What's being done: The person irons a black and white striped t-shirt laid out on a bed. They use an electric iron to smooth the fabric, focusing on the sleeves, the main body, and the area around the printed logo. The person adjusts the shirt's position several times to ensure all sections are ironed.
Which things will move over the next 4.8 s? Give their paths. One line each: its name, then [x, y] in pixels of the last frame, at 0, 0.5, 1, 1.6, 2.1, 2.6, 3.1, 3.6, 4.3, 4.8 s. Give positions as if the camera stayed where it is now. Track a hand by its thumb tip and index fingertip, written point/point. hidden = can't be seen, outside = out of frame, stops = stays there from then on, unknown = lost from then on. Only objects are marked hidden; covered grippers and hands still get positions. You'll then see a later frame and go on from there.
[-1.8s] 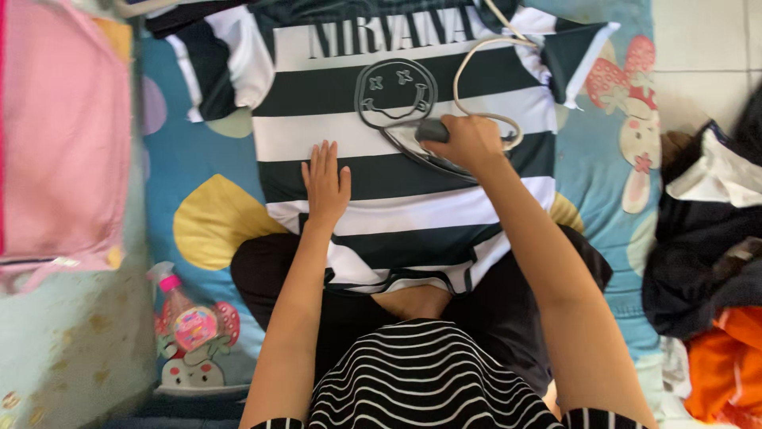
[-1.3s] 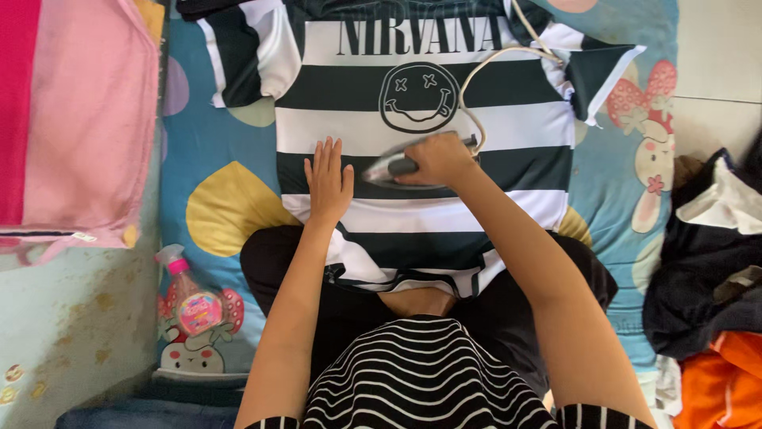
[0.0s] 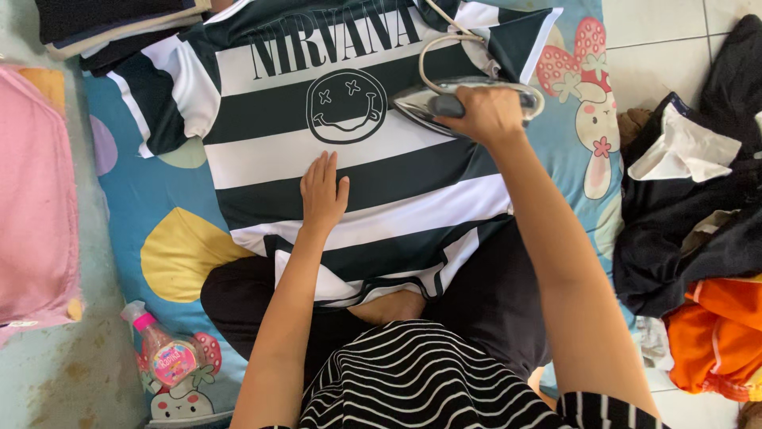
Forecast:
electric iron: [458, 110] [462, 159] [465, 153] [422, 171] [431, 125] [507, 140] [476, 150] [515, 50] [572, 25] [556, 4]
black and white striped Nirvana t-shirt: [355, 145] [355, 145] [355, 145] [355, 145] [355, 145] [355, 145] [355, 145] [355, 145] [355, 145] [328, 143]
left hand: [344, 179]/[334, 154] [346, 178]/[335, 152] [346, 176]/[335, 150] [340, 171]/[329, 143] [337, 165]/[325, 139] [346, 165]/[335, 136] [355, 163]/[343, 136] [352, 154]/[342, 128] [351, 138]/[342, 114] [258, 86]/[225, 56]
right hand: [437, 120]/[463, 106] [450, 179]/[466, 155] [451, 166]/[473, 145] [410, 170]/[425, 152] [425, 112]/[444, 104] [505, 123]/[529, 117] [482, 137]/[485, 137] [481, 94]/[487, 79] [530, 65]/[537, 46] [455, 25]/outside

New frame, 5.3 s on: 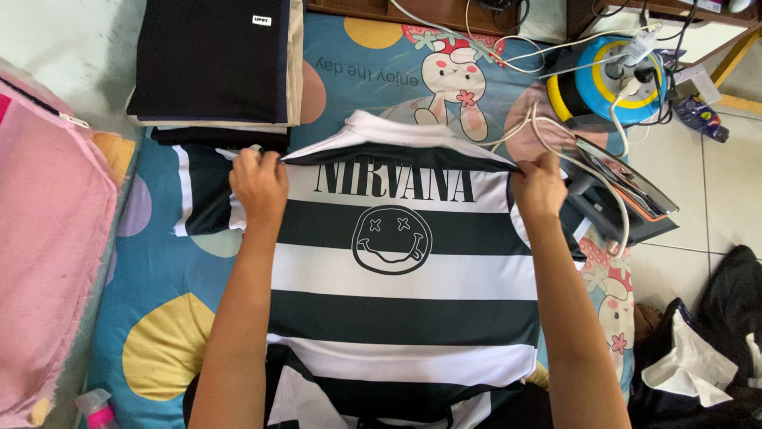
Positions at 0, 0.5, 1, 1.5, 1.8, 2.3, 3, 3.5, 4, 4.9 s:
black and white striped Nirvana t-shirt: [395, 276] [398, 271] [406, 208] [402, 217] [403, 216] [405, 214] [401, 217] [411, 206] [413, 206] [407, 210]
left hand: [280, 167]/[274, 159] [254, 121]/[249, 115] [291, 82]/[268, 40] [275, 198]/[261, 190] [298, 175]/[285, 173] [295, 170]/[297, 164] [266, 217]/[255, 213] [273, 273]/[266, 280] [280, 296]/[271, 300] [320, 294]/[302, 268]
right hand: [518, 173]/[519, 164] [567, 146]/[555, 146] [549, 94]/[566, 64] [531, 195]/[540, 189] [534, 176]/[537, 188] [542, 174]/[543, 169] [536, 243]/[553, 241] [532, 312]/[556, 303] [524, 329]/[549, 319] [511, 307]/[529, 288]

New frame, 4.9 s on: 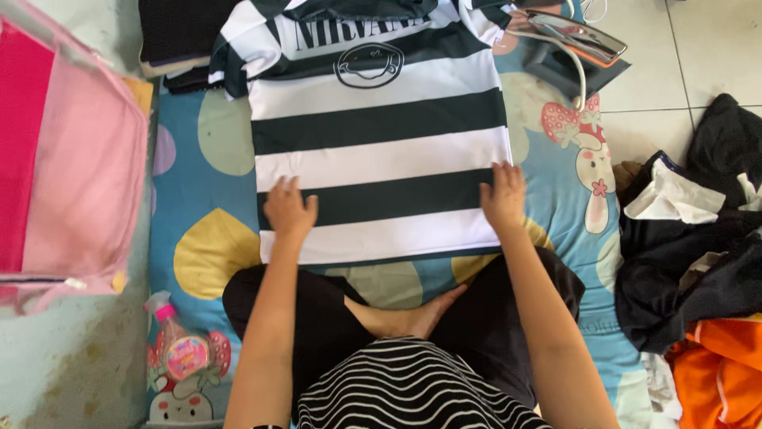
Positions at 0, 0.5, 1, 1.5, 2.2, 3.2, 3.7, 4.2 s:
electric iron: [574, 54] [574, 54] [574, 54] [574, 54] [581, 103] [464, 110] [471, 83] [467, 90]
left hand: [314, 198]/[295, 177] [394, 178]/[385, 150] [415, 156]/[405, 132] [421, 155]/[412, 130] stops
right hand: [484, 185]/[494, 163] [453, 174]/[467, 145] [423, 132]/[427, 103] [525, 90]/[538, 68] [579, 87]/[599, 85] [455, 101]/[483, 100] [459, 75]/[487, 67] [456, 94]/[479, 80]

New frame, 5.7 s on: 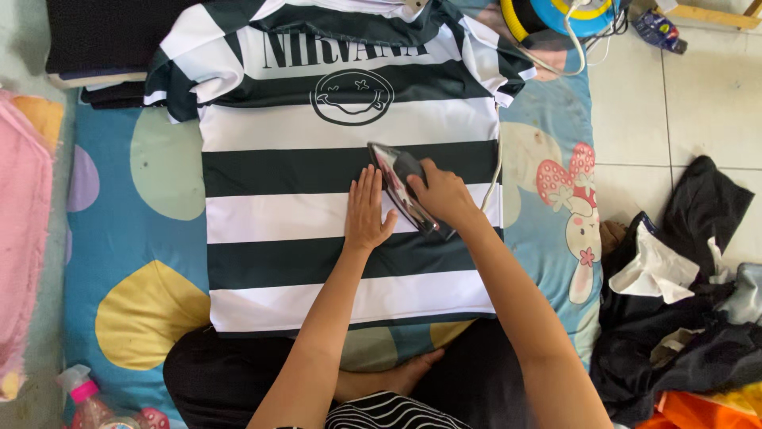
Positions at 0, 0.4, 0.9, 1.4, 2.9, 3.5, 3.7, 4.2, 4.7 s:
electric iron: [407, 188] [455, 161] [478, 173] [492, 200] [475, 193] [437, 132] [440, 133] [429, 161] [433, 182]
left hand: [396, 206]/[375, 170] [401, 206]/[387, 172] [402, 206]/[390, 173] [404, 205]/[393, 171] [406, 202]/[390, 164] [405, 198]/[386, 162] [399, 192]/[390, 162] [344, 188]/[331, 154] [343, 187]/[332, 156]
right hand: [410, 177]/[423, 166] [460, 143]/[476, 144] [487, 153]/[501, 158] [499, 185]/[512, 185] [472, 179]/[497, 172] [422, 122]/[449, 112] [420, 117]/[450, 112] [413, 164]/[440, 146] [411, 178]/[445, 170]

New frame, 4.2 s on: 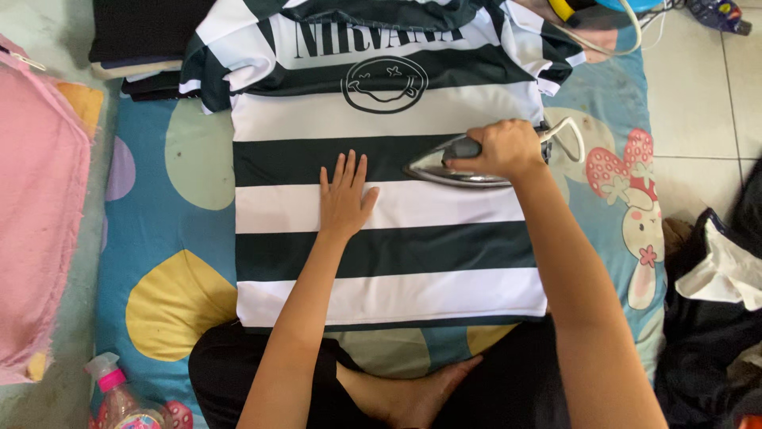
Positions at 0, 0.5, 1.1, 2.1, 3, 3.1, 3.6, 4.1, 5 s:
electric iron: [467, 162] [471, 183] [464, 162] [399, 165] [422, 129] [420, 124] [358, 191] [342, 148] [310, 123]
left hand: [376, 189]/[363, 155] [375, 188]/[364, 157] [373, 189]/[361, 160] [304, 194]/[274, 168] [307, 194]/[274, 167] [307, 194]/[273, 167] [301, 189]/[272, 165] [308, 191]/[271, 164] [313, 194]/[273, 165]
right hand: [450, 165]/[478, 147] [448, 179]/[483, 171] [449, 141]/[486, 144] [381, 158]/[414, 143] [407, 114]/[441, 104] [406, 109]/[441, 102] [345, 194]/[369, 169] [327, 149]/[352, 126] [289, 116]/[322, 99]

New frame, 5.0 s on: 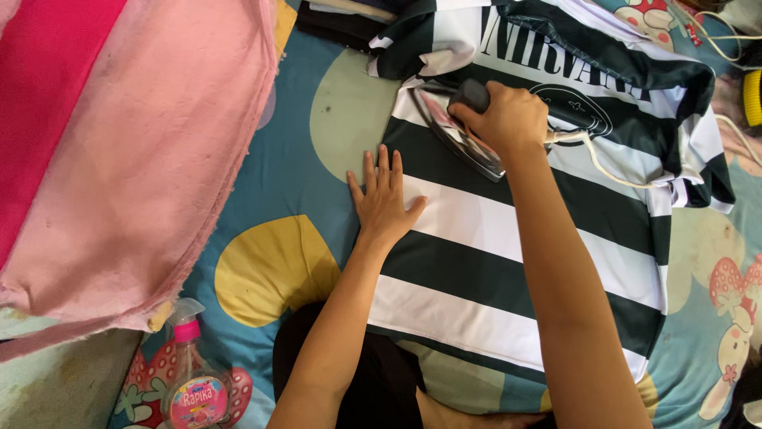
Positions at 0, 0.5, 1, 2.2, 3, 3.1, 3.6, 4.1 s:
electric iron: [464, 129] [455, 133] [472, 170] [434, 178] [426, 194] [424, 217] [404, 184] [391, 220]
left hand: [423, 200]/[394, 152] [424, 210]/[394, 155] [408, 187]/[394, 156] [378, 181]/[373, 167] [375, 200]/[366, 178] [375, 199]/[365, 180] [357, 227]/[343, 203] [349, 223]/[335, 201]
right hand: [449, 113]/[487, 110] [443, 122]/[477, 108] [459, 157]/[495, 156] [437, 152]/[456, 153] [427, 173]/[450, 172] [428, 201]/[448, 195] [403, 163]/[427, 162] [391, 203]/[413, 201]

